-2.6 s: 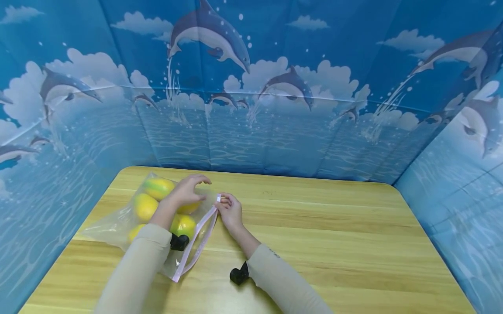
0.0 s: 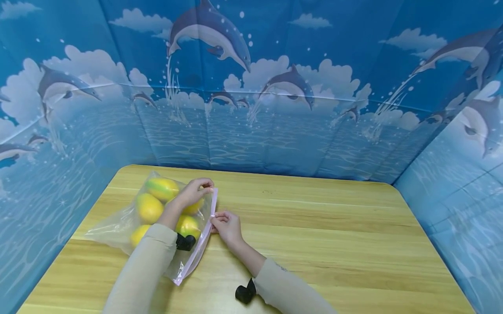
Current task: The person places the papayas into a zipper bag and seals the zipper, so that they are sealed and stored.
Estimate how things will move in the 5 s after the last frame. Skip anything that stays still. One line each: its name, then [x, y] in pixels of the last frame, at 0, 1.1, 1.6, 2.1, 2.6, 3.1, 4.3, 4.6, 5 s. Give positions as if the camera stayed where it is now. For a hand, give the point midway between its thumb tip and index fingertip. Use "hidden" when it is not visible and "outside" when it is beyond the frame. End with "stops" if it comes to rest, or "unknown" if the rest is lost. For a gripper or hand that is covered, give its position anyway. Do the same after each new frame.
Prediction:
right hand: [219, 218] [212, 239] [214, 240] [216, 234] [218, 235] [214, 244] [207, 272] [205, 278] [204, 280]

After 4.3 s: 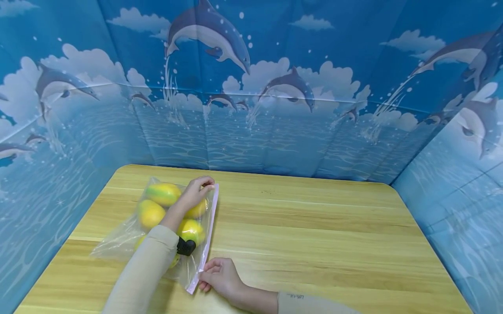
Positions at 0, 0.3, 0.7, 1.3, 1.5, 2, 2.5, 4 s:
left hand: [222, 187] [222, 187] [223, 186] [222, 186] [222, 186] [222, 186] [222, 185] [150, 206]
right hand: [207, 274] [204, 280] [203, 283] [202, 287] [202, 288] [217, 240] [222, 219] [222, 218]

